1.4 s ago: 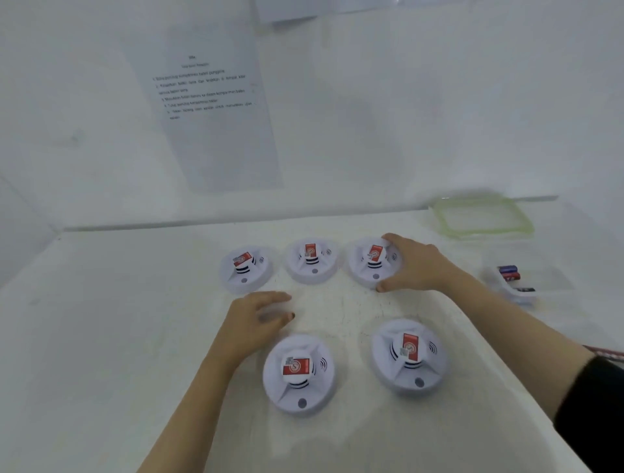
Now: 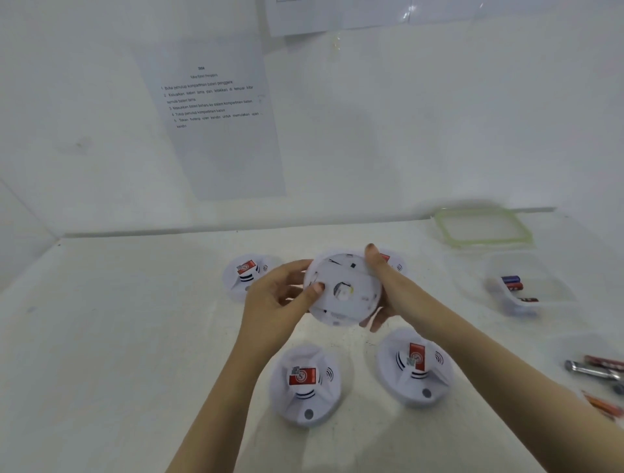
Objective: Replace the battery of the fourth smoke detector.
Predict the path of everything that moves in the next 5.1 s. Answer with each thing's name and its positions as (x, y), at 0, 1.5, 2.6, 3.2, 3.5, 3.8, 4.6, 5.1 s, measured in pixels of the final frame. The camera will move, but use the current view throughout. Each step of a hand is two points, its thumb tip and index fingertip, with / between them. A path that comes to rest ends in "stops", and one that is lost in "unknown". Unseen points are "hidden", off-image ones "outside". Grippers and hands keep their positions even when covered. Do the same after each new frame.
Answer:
white round smoke detector: (342, 288) (383, 381) (390, 393) (341, 355) (351, 360) (399, 367) (507, 356) (579, 349)
white mounting plate: (343, 291) (387, 380) (391, 390) (427, 420) (437, 464) (442, 459) stops
black AA battery: hidden hidden hidden (334, 359) (342, 365) (393, 372) (503, 357) (587, 353)
blue and yellow AA battery: hidden hidden hidden (320, 362) (328, 368) (378, 373) (486, 356) (565, 352)
left hand: (318, 284)/(315, 263) (391, 439)/(375, 332) (403, 457)/(393, 347) (367, 413)/(338, 325) (375, 420)/(345, 325) (418, 430)/(393, 328) (553, 421)/(487, 306) outside/(566, 300)
right hand: (366, 245)/(335, 287) (406, 416)/(367, 355) (399, 425)/(370, 347) (434, 461)/(417, 389) outside/(420, 433) (436, 400)/(431, 341) (533, 361)/(499, 326) (594, 352)/(575, 322)

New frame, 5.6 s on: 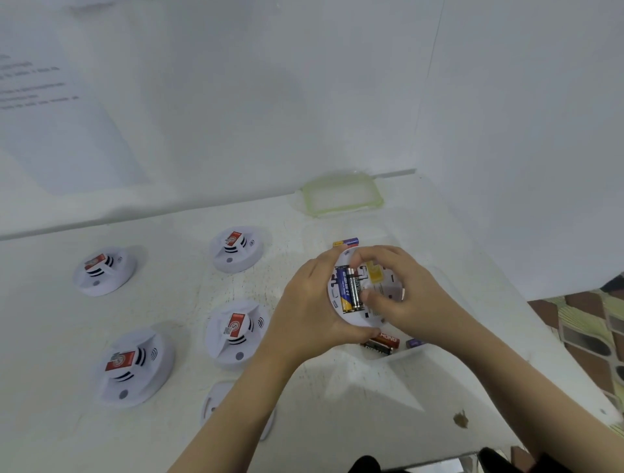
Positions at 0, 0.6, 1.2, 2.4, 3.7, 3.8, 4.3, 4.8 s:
white round smoke detector: (366, 287) (369, 266) (380, 256) (397, 261) (405, 273) (407, 275) (409, 274) (389, 255)
black AA battery: (355, 289) (358, 270) (368, 261) (388, 332) stops
blue and yellow AA battery: (344, 290) (346, 272) (356, 264) (367, 268) (378, 275) (379, 276) (376, 277) (363, 271)
left hand: (383, 323)/(353, 244) (393, 297)/(348, 230) (401, 284)/(358, 222) (424, 296)/(375, 216) (430, 306)/(398, 230) (429, 306)/(397, 233) (431, 307)/(398, 230) (407, 280)/(363, 228)
right hand: (365, 292)/(349, 265) (373, 266)/(354, 243) (379, 250)/(371, 233) (387, 279)/(369, 210) (400, 279)/(386, 240) (397, 273)/(384, 241) (402, 287)/(383, 247) (393, 277)/(369, 245)

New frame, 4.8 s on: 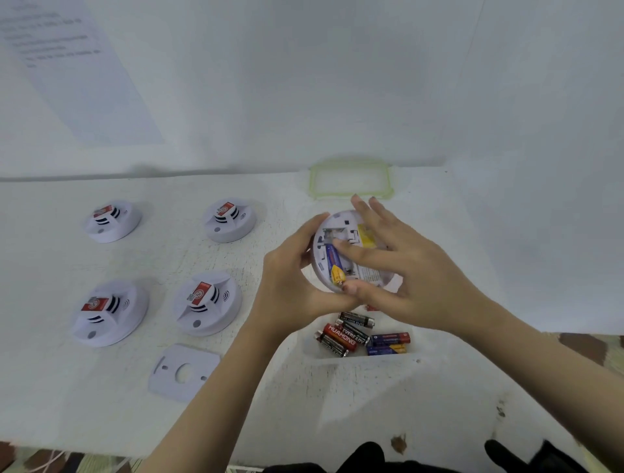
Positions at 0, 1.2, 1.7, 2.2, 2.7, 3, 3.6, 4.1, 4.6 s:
white round smoke detector: (353, 253) (322, 235) (277, 199) (288, 200) (306, 207) (330, 218) (338, 221) (334, 217) (331, 218)
blue and yellow AA battery: (334, 265) (389, 320) stops
red AA battery: hidden hidden (335, 237) (333, 236) (352, 192) (334, 196) (331, 210) (327, 219) (324, 221)
left hand: (364, 285)/(334, 218) (346, 277)/(302, 198) (299, 226)/(257, 175) (310, 227)/(271, 177) (329, 238)/(289, 177) (348, 256)/(316, 183) (357, 258)/(328, 182) (355, 252)/(319, 180) (354, 253)/(315, 184)
right hand: (344, 278)/(333, 239) (350, 228)/(344, 206) (343, 232)/(335, 228) (340, 234)/(335, 231) (356, 182)/(360, 171) (337, 185)/(339, 174) (332, 201)/(329, 189) (330, 217)/(317, 199) (328, 210)/(315, 208)

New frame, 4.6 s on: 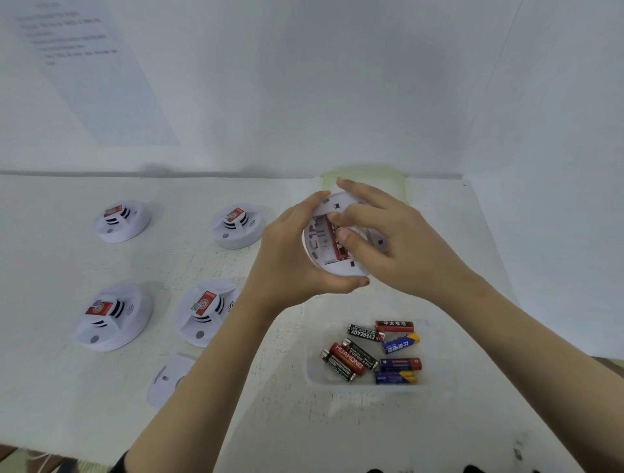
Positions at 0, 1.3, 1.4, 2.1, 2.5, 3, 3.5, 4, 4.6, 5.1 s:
white round smoke detector: (344, 235) (323, 234) (333, 235) (341, 245) (345, 252) (319, 270) (145, 317) (70, 343) (56, 346) (81, 346)
white mounting plate: (170, 380) (170, 380) (170, 380) (170, 380) (170, 380) (170, 380) (170, 380) (167, 389) (113, 368) (93, 344)
red AA battery: (337, 238) (315, 236) (323, 235) (331, 244) (333, 252) (308, 268) (132, 320) (58, 344) (49, 345) hidden
blue and yellow AA battery: hidden (333, 233) (325, 238) (319, 252) (321, 259) (299, 274) (137, 318) (72, 341) (70, 340) hidden
left hand: (368, 275)/(329, 197) (346, 270)/(307, 202) (352, 267)/(317, 203) (362, 284)/(321, 209) (369, 292)/(324, 215) (345, 321)/(302, 224) (159, 385)/(138, 270) (70, 408)/(73, 297) (55, 400)/(67, 299) (71, 403)/(87, 298)
right hand: (342, 228)/(328, 224) (335, 230)/(341, 215) (330, 240)/(331, 229) (322, 269)/(354, 183) (326, 276)/(345, 202) (300, 298)/(321, 220) (222, 295)/(202, 284) (146, 414)/(181, 348) (96, 406)/(126, 343) (89, 370)/(104, 309)

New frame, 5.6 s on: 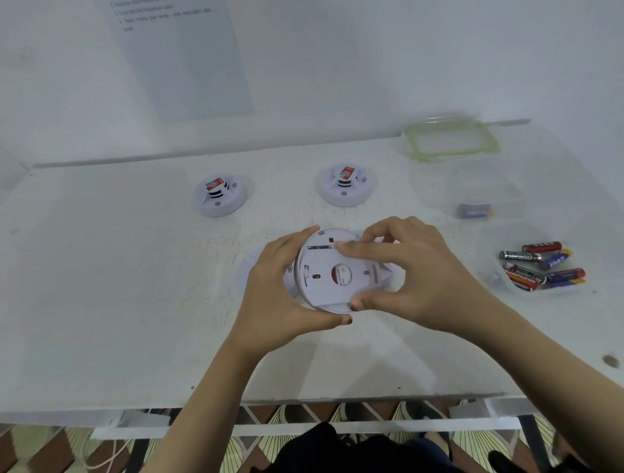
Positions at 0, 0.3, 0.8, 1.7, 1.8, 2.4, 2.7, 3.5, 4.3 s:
white round smoke detector: (336, 271) (339, 275) (348, 275) (345, 283) (345, 282) (342, 282) (341, 287) (343, 287) (347, 294)
white mounting plate: (341, 275) (342, 272) (350, 272) (347, 281) (347, 279) (345, 279) (343, 283) (345, 283) (351, 292)
left hand: (352, 318)/(326, 229) (347, 323)/(328, 234) (354, 327)/(332, 233) (354, 334)/(337, 240) (355, 333)/(339, 238) (347, 333)/(335, 240) (341, 334)/(335, 242) (349, 338)/(337, 243) (351, 344)/(346, 249)
right hand: (352, 298)/(336, 247) (356, 299)/(337, 241) (343, 309)/(338, 245) (337, 309)/(337, 252) (336, 305)/(337, 250) (347, 310)/(339, 254) (349, 311)/(332, 251) (338, 312)/(331, 251) (365, 321)/(346, 265)

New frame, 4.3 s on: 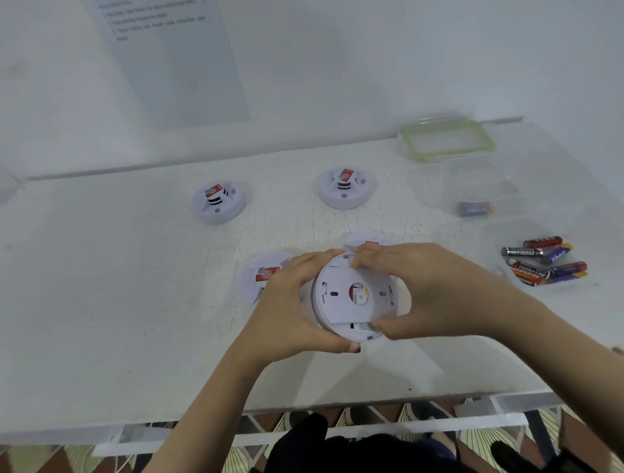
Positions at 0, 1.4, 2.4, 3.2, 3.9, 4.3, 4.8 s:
white round smoke detector: (355, 296) (348, 283) (344, 276) (350, 279) stops
white mounting plate: (359, 294) (353, 284) (346, 273) (350, 277) (350, 275) (349, 272) (355, 274)
left hand: (361, 347)/(352, 251) (355, 329)/(333, 237) (350, 329)/(329, 234) (354, 329)/(333, 236) (355, 330)/(334, 232) (354, 323)/(335, 232) (351, 327)/(344, 235)
right hand: (375, 323)/(352, 267) (369, 307)/(348, 258) (355, 295)/(342, 239) (362, 302)/(347, 250) (343, 303)/(338, 242) (338, 298)/(343, 241) (356, 301)/(353, 245)

